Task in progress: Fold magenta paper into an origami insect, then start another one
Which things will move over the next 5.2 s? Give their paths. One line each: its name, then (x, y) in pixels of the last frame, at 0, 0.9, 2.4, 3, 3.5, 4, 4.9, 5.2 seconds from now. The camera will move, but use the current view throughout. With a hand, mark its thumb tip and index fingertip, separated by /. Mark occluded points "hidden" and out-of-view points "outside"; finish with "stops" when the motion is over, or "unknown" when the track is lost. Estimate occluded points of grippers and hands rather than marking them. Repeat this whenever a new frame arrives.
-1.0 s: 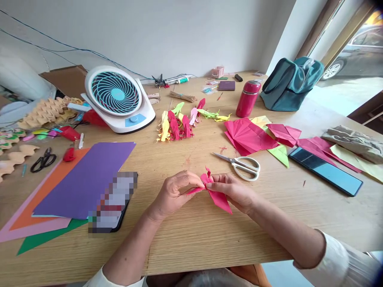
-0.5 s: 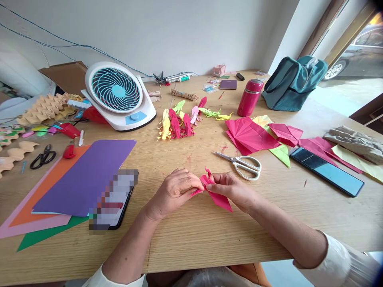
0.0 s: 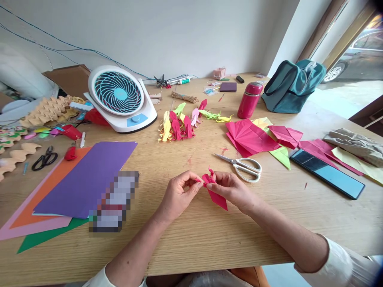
left hand: (202, 183)/(202, 186) (202, 180)/(199, 172) (201, 181)/(197, 173) (197, 185)/(206, 185) (197, 184)/(205, 185) (198, 184)/(202, 187) (198, 183)/(200, 188) (202, 182)/(204, 185)

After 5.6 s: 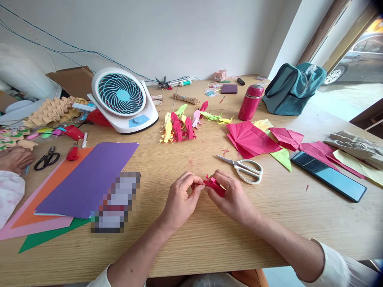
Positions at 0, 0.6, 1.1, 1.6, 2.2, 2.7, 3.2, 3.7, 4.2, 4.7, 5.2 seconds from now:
left hand: (203, 184)/(205, 188) (203, 183)/(202, 188) (202, 182)/(200, 184) (203, 189)/(210, 191) (204, 188)/(207, 191) (206, 184)/(203, 187) (203, 183)/(198, 180) (202, 183)/(202, 177) (201, 181)/(205, 176) (204, 181)/(202, 172) (204, 181)/(202, 186)
right hand: (209, 186)/(216, 193) (207, 186)/(212, 190) (204, 185)/(208, 188) (207, 184)/(215, 192) (207, 186)/(216, 192) (208, 185)/(216, 191) (206, 186)/(212, 192) (202, 185)/(213, 192) (201, 186)/(211, 193) (203, 184)/(209, 190) (206, 186)/(211, 189)

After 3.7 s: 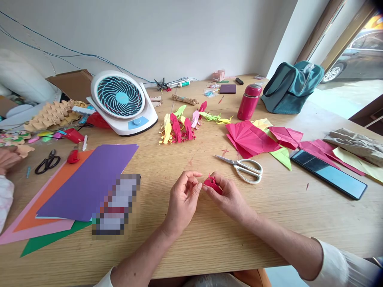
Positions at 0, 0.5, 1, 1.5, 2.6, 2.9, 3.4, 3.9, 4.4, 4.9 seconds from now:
magenta origami insect: (212, 184) (211, 185) (212, 183) (212, 185) (210, 182) (209, 183) (206, 184) (203, 184) (202, 180) (200, 178)
left hand: (201, 183)/(201, 178) (200, 181)/(204, 176) (203, 182)/(201, 173) (204, 181)/(201, 187) (194, 172)/(201, 180) (206, 180)/(206, 182) (204, 180)/(202, 181) (205, 180)/(202, 182) (204, 179)/(202, 180) (210, 188)/(212, 179)
right hand: (202, 186)/(212, 193) (200, 187)/(210, 193) (203, 184)/(209, 190) (205, 186)/(210, 190) (205, 183)/(207, 183) (205, 184)/(207, 180) (205, 181)/(206, 186) (206, 181)/(207, 181) (204, 184)/(207, 184) (204, 185)/(207, 186)

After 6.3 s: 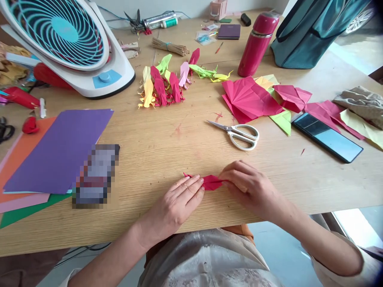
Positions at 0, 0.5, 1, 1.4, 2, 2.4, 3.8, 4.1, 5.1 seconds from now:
magenta origami insect: (208, 183) (210, 206) (211, 209) (211, 212) stops
left hand: (192, 199)/(206, 191) (203, 236)/(212, 214) (204, 238)/(216, 221) (204, 238)/(218, 226) (202, 239)/(216, 227) (201, 232)/(211, 230) (206, 228)/(212, 233) (209, 228)/(216, 230) (208, 224)/(213, 227)
right hand: (228, 182)/(220, 184) (233, 232)/(224, 219) (226, 235)/(217, 222) (232, 233)/(221, 224) (231, 232)/(219, 229) (223, 228)/(217, 226) (229, 226)/(224, 227) (226, 224)/(221, 225) (229, 220)/(229, 224)

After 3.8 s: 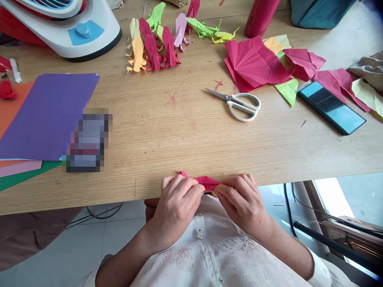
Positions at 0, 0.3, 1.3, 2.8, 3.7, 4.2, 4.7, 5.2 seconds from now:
left hand: (199, 191)/(204, 195) (201, 192)/(208, 193) (200, 188)/(205, 191) (201, 194)/(209, 189) (192, 203)/(207, 191) stops

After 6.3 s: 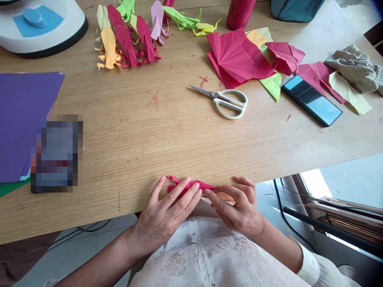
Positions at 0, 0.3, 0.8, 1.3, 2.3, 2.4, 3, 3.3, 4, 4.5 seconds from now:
left hand: (185, 206)/(201, 196) (186, 210)/(201, 196) (189, 209)/(202, 193) (177, 211)/(194, 197) (187, 215)/(197, 194) (188, 215)/(196, 194) (190, 215)/(197, 194) (188, 213)/(198, 194) (183, 209)/(198, 195) (185, 210)/(199, 195)
right hand: (216, 199)/(207, 194) (216, 197)/(206, 193) (211, 204)/(205, 193) (210, 199)/(203, 190) (212, 201)/(204, 192) (215, 200)/(206, 193) (221, 201)/(215, 192) (222, 201)/(214, 192) (221, 203)/(214, 192) (210, 203)/(205, 189)

